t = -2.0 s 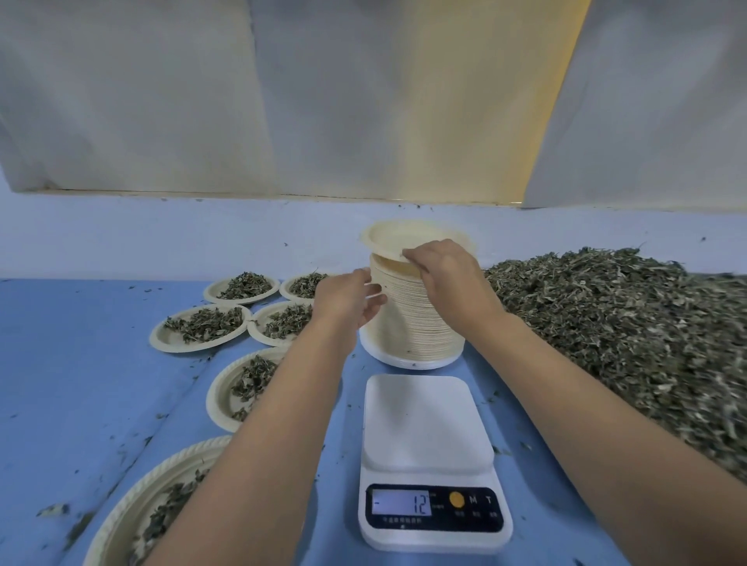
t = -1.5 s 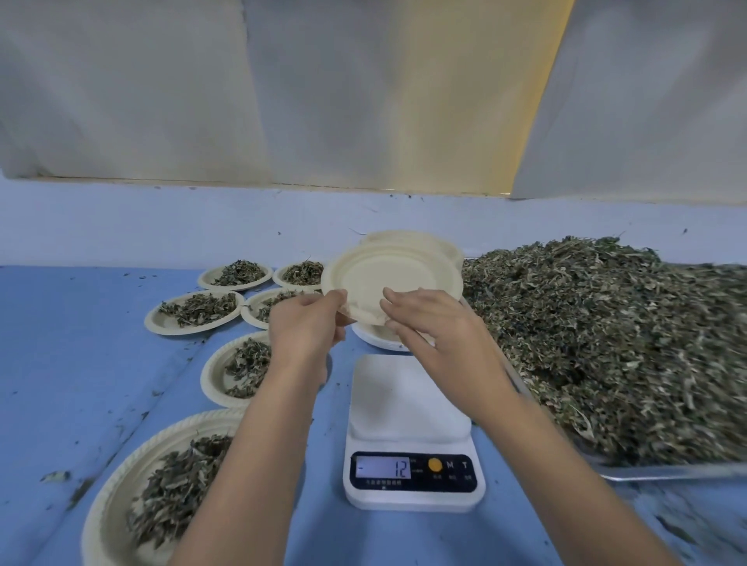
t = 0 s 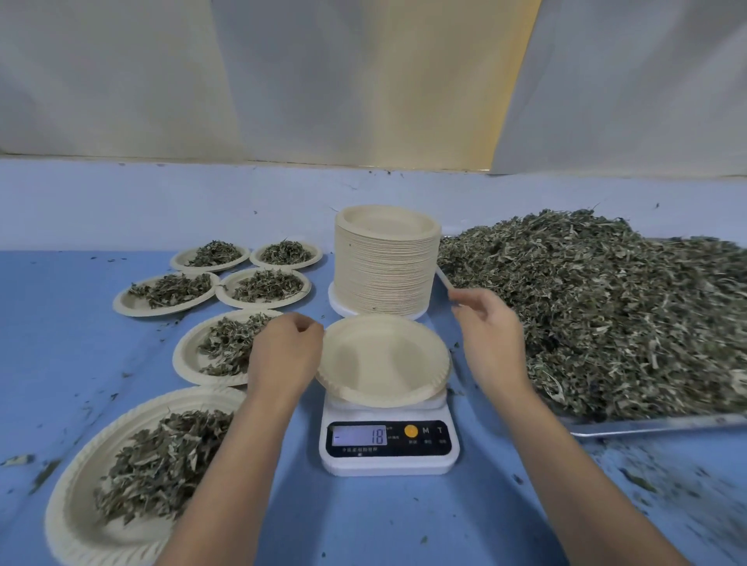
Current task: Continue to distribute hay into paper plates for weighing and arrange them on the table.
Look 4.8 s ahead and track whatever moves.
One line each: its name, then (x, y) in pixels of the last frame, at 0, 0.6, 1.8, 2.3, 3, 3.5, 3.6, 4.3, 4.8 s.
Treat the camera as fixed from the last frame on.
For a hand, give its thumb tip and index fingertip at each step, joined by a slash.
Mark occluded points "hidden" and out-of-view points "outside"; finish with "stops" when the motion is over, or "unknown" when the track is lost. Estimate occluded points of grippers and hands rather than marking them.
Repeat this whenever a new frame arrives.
handful of hay: hidden hidden (506, 322) (512, 317) (388, 305) (375, 342) (376, 344) (386, 335) (385, 339)
left hand: (310, 328)/(319, 337) (446, 303)/(465, 308) (406, 290)/(428, 290) (412, 298)/(435, 299) (340, 271)/(363, 266) (334, 274)/(355, 268) (333, 275)/(353, 269) (359, 259)/(385, 259) (366, 288)/(380, 274)
right hand: (463, 306)/(449, 290) (508, 356)/(499, 361) (486, 341)/(484, 329) (511, 299)/(506, 300) (384, 276)/(378, 276) (377, 312)/(359, 292) (384, 313)/(359, 298) (391, 287)/(367, 262) (390, 291)/(370, 257)

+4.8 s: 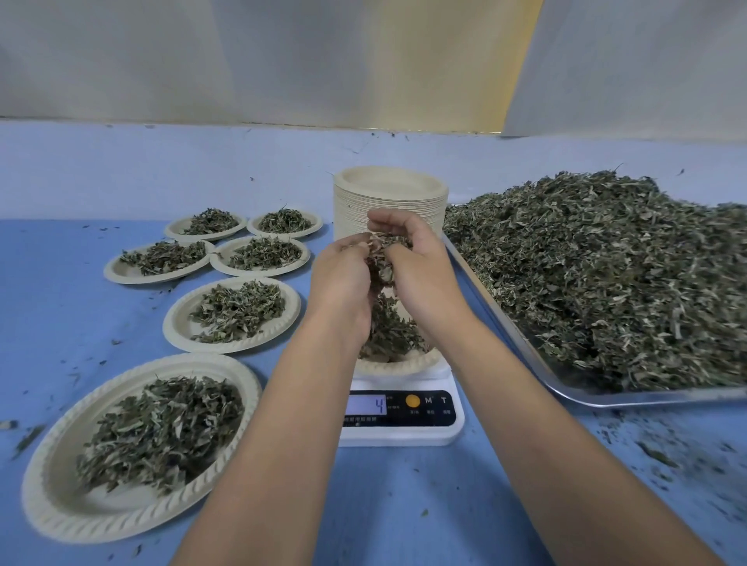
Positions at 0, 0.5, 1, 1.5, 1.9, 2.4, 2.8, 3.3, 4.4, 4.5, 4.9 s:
handful of hay: (385, 303) (384, 322) stops
left hand: (364, 250)/(380, 235) (319, 236)/(336, 224) (347, 233)/(362, 225) (356, 240)/(369, 230) (318, 231)/(338, 224) (328, 232)/(349, 227) (357, 239)/(382, 240) (356, 225)/(370, 230) (395, 245)/(421, 243) (402, 245)/(427, 242) (401, 245)/(428, 242)
right hand: (391, 253)/(369, 215) (390, 261)/(369, 240) (357, 255)/(352, 226) (367, 255)/(362, 242) (390, 237)/(390, 232) (375, 240)/(371, 229) (358, 255)/(360, 236) (387, 237)/(387, 226) (508, 268)/(489, 253) (512, 272)/(492, 254) (493, 298)/(473, 295)

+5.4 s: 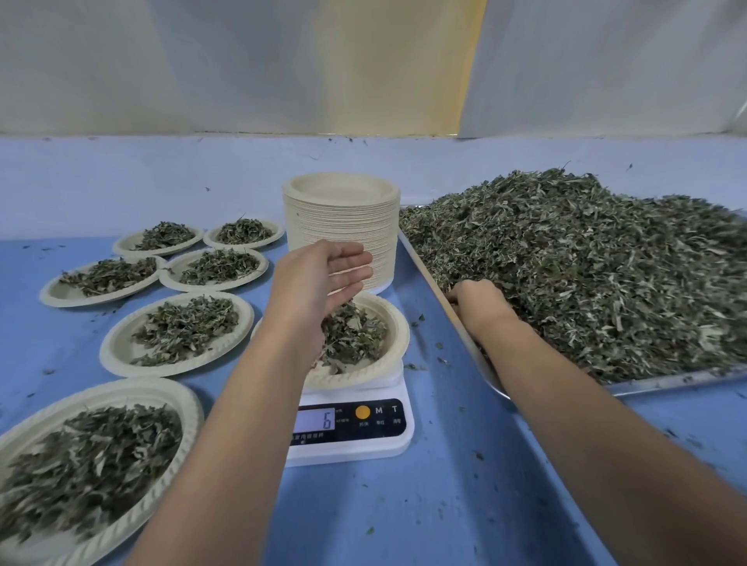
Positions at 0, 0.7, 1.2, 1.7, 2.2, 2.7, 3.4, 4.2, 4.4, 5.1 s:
small tuft of hay: (460, 296) (349, 233) (329, 271) (331, 267) (327, 261) (329, 249) (442, 258) hidden hidden hidden
left hand: (336, 252)/(363, 247) (213, 240)/(244, 231) (210, 238)/(238, 228) (211, 242)/(241, 232) (218, 244)/(243, 235) (223, 244)/(250, 235) (332, 245)/(364, 242) (346, 254)/(374, 250) (295, 255)/(323, 246) (250, 303)/(258, 277)
right hand: (464, 305)/(451, 311) (342, 223)/(340, 206) (337, 271)/(314, 249) (341, 262)/(314, 241) (327, 248)/(313, 233) (330, 236)/(319, 218) (442, 247)/(439, 226) (458, 281)/(440, 266) (414, 258)/(396, 253) (383, 276)/(372, 269)

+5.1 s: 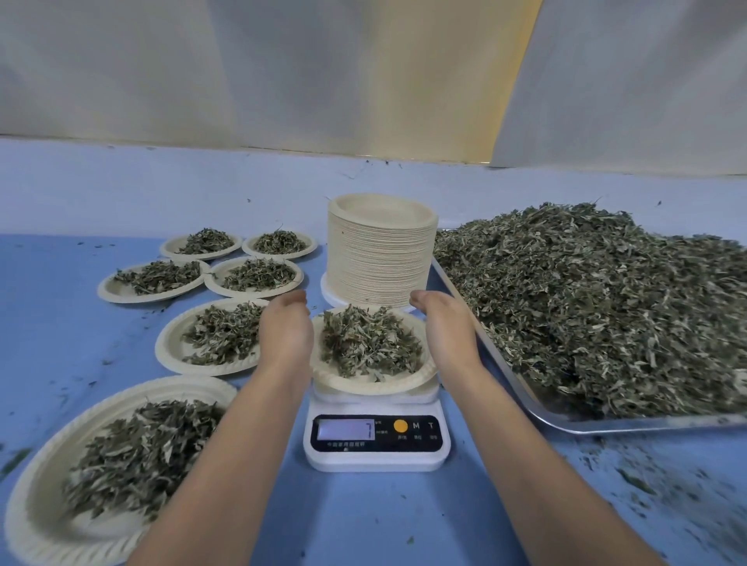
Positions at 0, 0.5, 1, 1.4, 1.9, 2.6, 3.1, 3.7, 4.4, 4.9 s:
beige paper plate: (370, 349) (288, 307) (118, 314) (83, 341) (94, 342) stops
beige paper plate: (383, 211) (383, 211) (383, 211) (383, 211) (383, 211) (383, 211) (376, 207) (378, 208) (340, 205) (364, 316)
handful of hay: (370, 341) (296, 300) (129, 307) (95, 337) (103, 338) (94, 337) stops
left hand: (297, 313)/(303, 288) (229, 300)/(222, 272) (41, 322)/(34, 327) (2, 352)/outside (0, 356)/(7, 364) (121, 265)/(142, 255) (284, 226)/(305, 224) (303, 234)/(323, 235) (290, 234)/(299, 251) (297, 290)/(307, 321)
right hand: (421, 296)/(409, 289) (357, 294)/(341, 255) (229, 265)/(242, 250) (244, 283)/(239, 269) (243, 295)/(231, 279) (270, 264)/(256, 260) (370, 215)/(362, 208) (385, 220)/(372, 221) (325, 265)/(313, 260) (426, 286)/(420, 308)

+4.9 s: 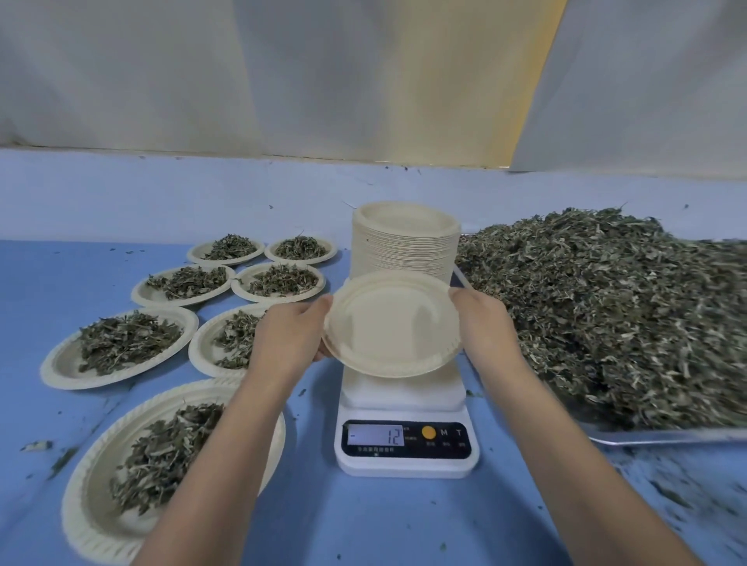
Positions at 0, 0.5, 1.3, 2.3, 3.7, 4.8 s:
beige paper plate: (392, 323) (393, 351) (401, 356) stops
handful of hay: hidden hidden hidden (579, 318) (542, 322) (392, 322)
left hand: (325, 297)/(335, 328) (309, 313)/(324, 345) (383, 281)/(392, 310) (469, 288)/(498, 305) (464, 291)/(491, 309) (344, 240)/(377, 249)
right hand: (452, 294)/(446, 316) (442, 317)/(438, 341) (528, 338)/(529, 323) (534, 335)/(556, 312) (557, 317)/(538, 306) (395, 313)/(383, 294)

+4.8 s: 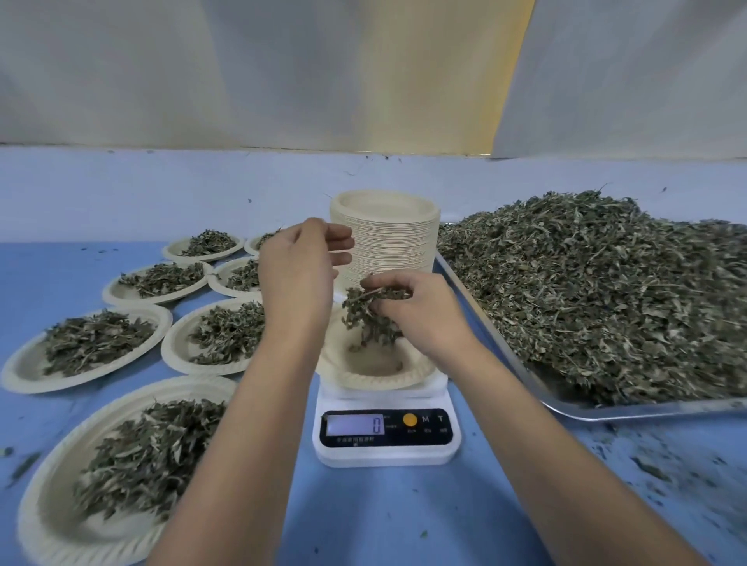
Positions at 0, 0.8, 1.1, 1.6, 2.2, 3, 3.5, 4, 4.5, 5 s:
handful of hay: (372, 310) (378, 331) (378, 331) (379, 338) stops
tangled clump of hay: hidden hidden hidden hidden (515, 327) (517, 299) (387, 294) (367, 288) (362, 280) (364, 272)
left hand: (315, 225)/(349, 233) (324, 231)/(356, 242) (322, 232)/(355, 241) (324, 235)/(358, 244) (390, 258)/(417, 273) (375, 265)/(401, 272) (378, 250)/(380, 247) (355, 271)/(357, 253) (333, 251)/(333, 237) (333, 253)/(335, 238)
right hand: (373, 300)/(360, 281) (403, 258)/(393, 240) (401, 257)/(387, 239) (386, 270)/(370, 250) (511, 333)/(509, 324) (510, 278)/(510, 271) (388, 291)/(376, 275) (386, 287)/(377, 275) (385, 277)/(382, 276) (395, 267)/(396, 263)

